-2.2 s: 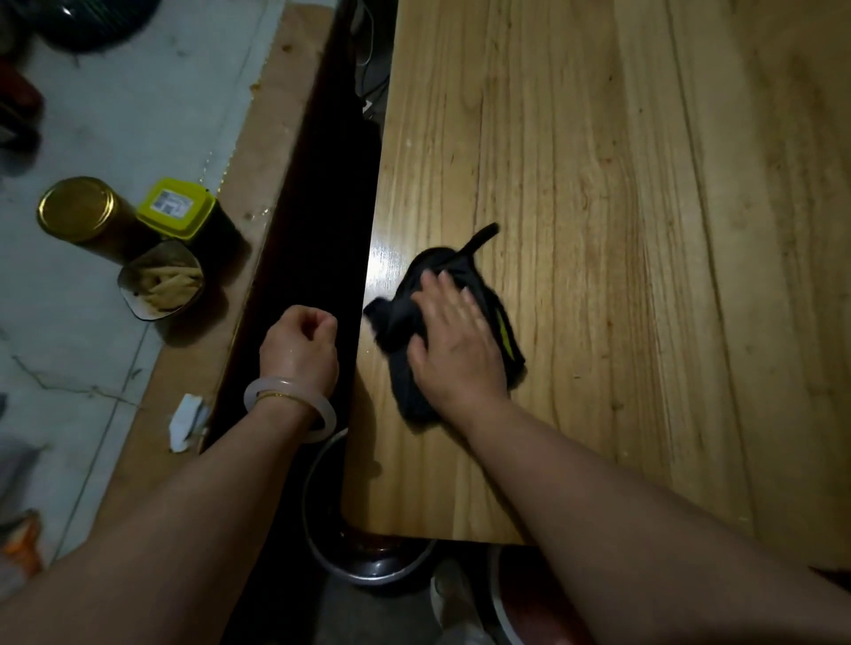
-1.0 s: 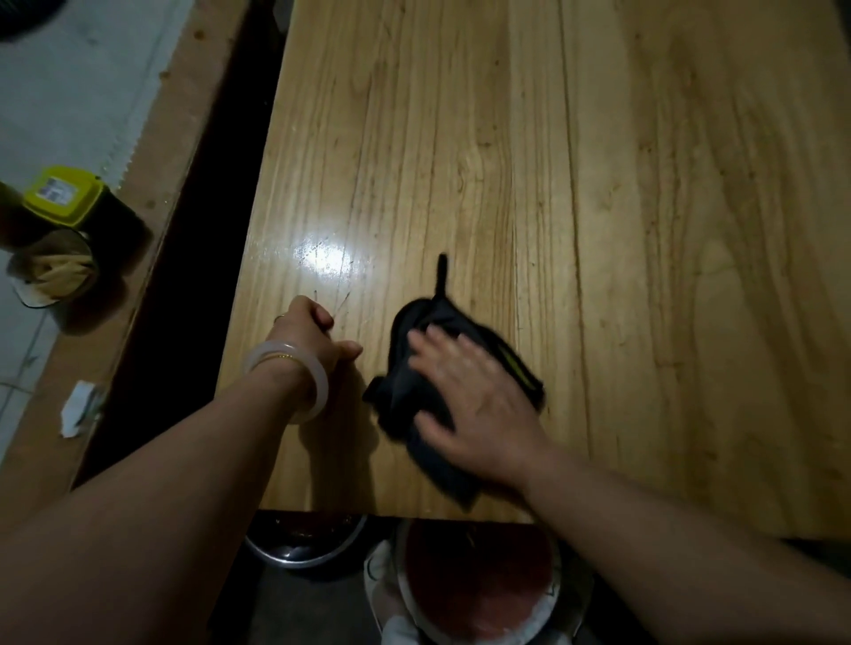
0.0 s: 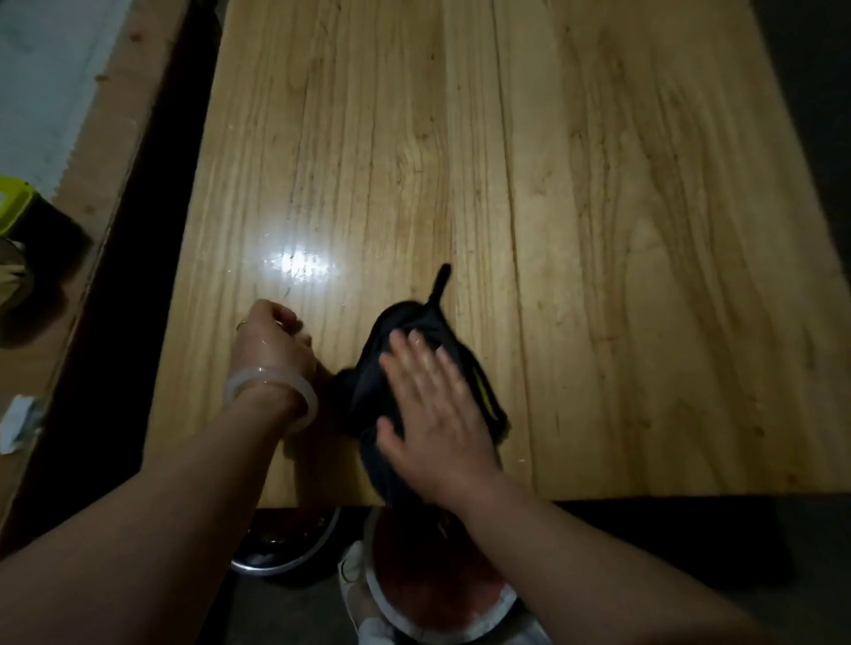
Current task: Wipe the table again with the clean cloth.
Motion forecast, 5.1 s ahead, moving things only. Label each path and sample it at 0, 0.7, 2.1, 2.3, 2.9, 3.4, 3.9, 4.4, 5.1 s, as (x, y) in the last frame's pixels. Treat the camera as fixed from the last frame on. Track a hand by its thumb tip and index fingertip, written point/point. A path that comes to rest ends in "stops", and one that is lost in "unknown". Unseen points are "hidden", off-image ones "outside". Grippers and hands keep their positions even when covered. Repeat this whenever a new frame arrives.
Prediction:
dark grey and yellow cleaning cloth: (420, 396) (581, 318) (599, 411) (625, 424) (741, 404) (844, 430) (683, 377) (816, 347) (730, 412)
left hand: (306, 330)/(293, 319) (467, 320)/(417, 311) (461, 326)/(415, 312) (462, 326)/(417, 311) (565, 334)/(527, 305) stops
right hand: (382, 413)/(390, 347) (549, 319)/(557, 270) (568, 425)/(579, 363) (604, 453)/(588, 387) (714, 404)/(715, 356) (841, 418)/outside (625, 385)/(665, 324) (773, 319)/(831, 296) (710, 442)/(688, 375)

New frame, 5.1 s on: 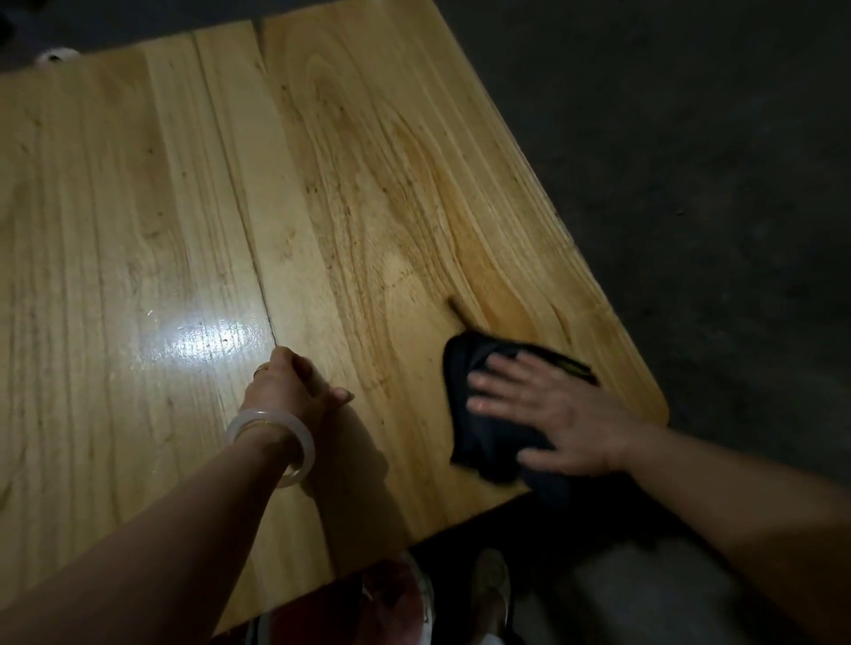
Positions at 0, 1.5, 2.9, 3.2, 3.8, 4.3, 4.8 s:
dark grey and yellow cleaning cloth: (516, 410) (468, 336) (463, 207) (428, 167) (438, 250) (431, 147) (353, 195)
left hand: (348, 390)/(308, 367) (324, 274)/(290, 247) (319, 272)/(292, 252) (320, 273)/(294, 256) (321, 272)/(295, 254) (320, 268)/(295, 257) (309, 258)/(295, 249)
right hand: (510, 443)/(471, 388) (438, 368)/(435, 308) (432, 227)/(436, 182) (387, 170)/(413, 129) (407, 270)/(412, 221) (390, 153)/(414, 114) (325, 223)/(313, 172)

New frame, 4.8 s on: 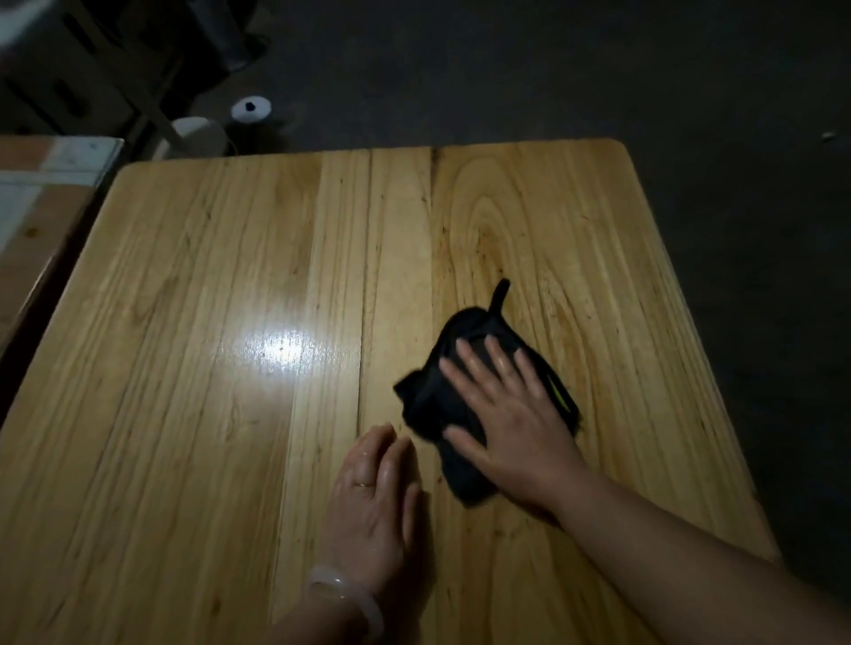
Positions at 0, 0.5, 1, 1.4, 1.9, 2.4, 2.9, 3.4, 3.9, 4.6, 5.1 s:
dark grey and yellow cleaning cloth: (487, 399) (576, 300) (435, 241) (450, 299) (560, 235) (380, 204) (361, 264) (368, 361) (347, 274) (267, 423) (239, 259)
left hand: (416, 474)/(402, 435) (311, 337)/(295, 307) (312, 334)/(298, 309) (314, 335)/(298, 306) (313, 337)/(301, 311) (317, 346)/(303, 324) (313, 332)/(297, 309) (289, 350)/(286, 308) (129, 373)/(113, 338) (120, 379)/(115, 341) (148, 376)/(130, 353)
right hand: (445, 423)/(448, 355) (527, 296)/(557, 253) (386, 238)/(410, 195) (409, 310)/(414, 258) (510, 214)/(556, 192) (330, 200)/(353, 163) (318, 272)/(319, 231) (300, 375)/(329, 317) (281, 275)/(320, 230) (188, 466)/(188, 399) (172, 270)/(195, 227)

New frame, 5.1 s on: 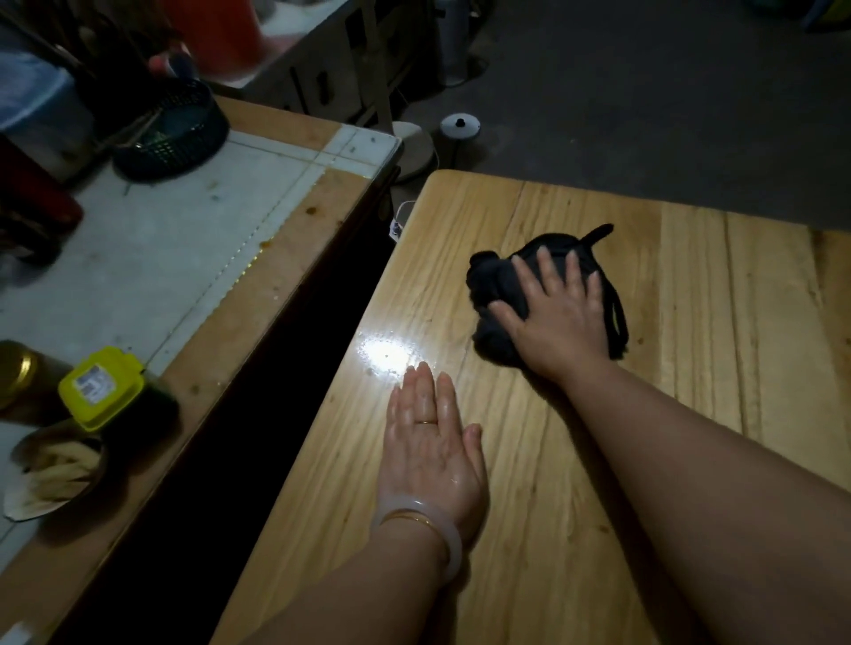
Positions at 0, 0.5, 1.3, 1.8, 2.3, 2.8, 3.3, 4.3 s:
dark grey and yellow cleaning cloth: (547, 301) (420, 321) (593, 410) (580, 439) (575, 395) (608, 493) (568, 461) (405, 464)
left hand: (470, 422)/(435, 379) (464, 437)/(437, 424) (475, 418)/(441, 366) (474, 418)/(441, 366) (475, 413)/(442, 363) (471, 416)/(440, 367) (466, 420)/(440, 369) (351, 562)/(332, 485)
right hand: (496, 299)/(520, 255) (386, 330)/(377, 287) (623, 395)/(598, 372) (728, 384)/(729, 347) (536, 357)/(559, 307) (565, 482)/(553, 408) (516, 434)/(552, 366) (352, 457)/(349, 399)

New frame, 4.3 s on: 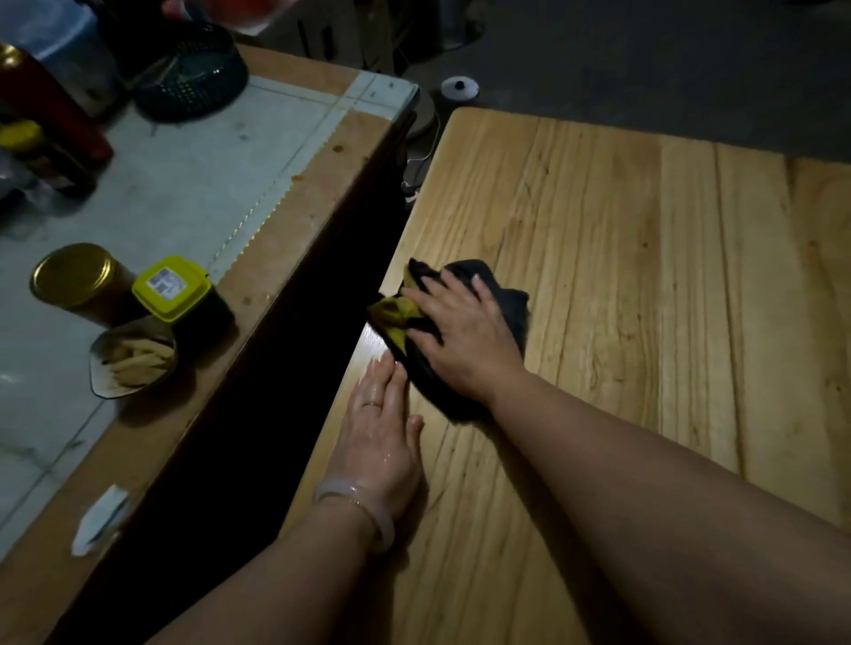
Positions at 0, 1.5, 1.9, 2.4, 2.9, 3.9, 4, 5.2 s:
dark grey and yellow cleaning cloth: (452, 332) (502, 453) (455, 349) (393, 524) (440, 458) outside outside outside
left hand: (416, 398)/(395, 344) (488, 485)/(445, 396) (398, 440)/(402, 386) (328, 445)/(337, 451) (366, 439)/(373, 412) outside outside outside
right hand: (409, 325)/(403, 282) (462, 446)/(456, 378) (414, 326)/(439, 276) (331, 548)/(332, 461) (378, 450)/(394, 379) outside outside outside

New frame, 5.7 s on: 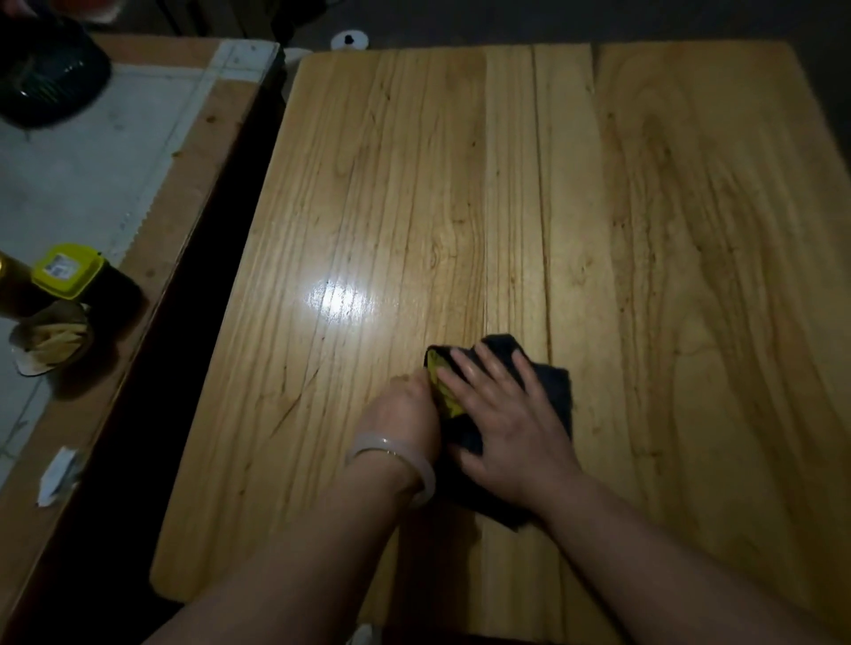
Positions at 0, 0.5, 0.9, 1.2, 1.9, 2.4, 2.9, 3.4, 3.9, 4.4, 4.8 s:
dark grey and yellow cleaning cloth: (497, 426) (491, 489) (535, 378) (595, 335) (544, 299) (502, 254) (628, 271) (640, 358) (681, 334) (723, 217) (733, 300)
left hand: (430, 394)/(430, 383) (436, 434)/(431, 428) (454, 355)/(441, 357) (448, 362)/(445, 355) (464, 351)/(459, 342) (466, 347)/(458, 333) (462, 354)/(462, 344) (466, 354)/(467, 345) (581, 299)/(570, 297) (589, 294)/(579, 294) (597, 294)/(583, 291)
right hand: (443, 440)/(445, 363) (455, 527)/(446, 442) (493, 390)/(481, 331) (556, 324)/(569, 276) (502, 298)/(493, 254) (464, 249)/(466, 207) (595, 265)/(592, 224) (590, 348)/(604, 299) (641, 343)/(631, 292) (685, 196)/(710, 168) (687, 282)/(707, 245)

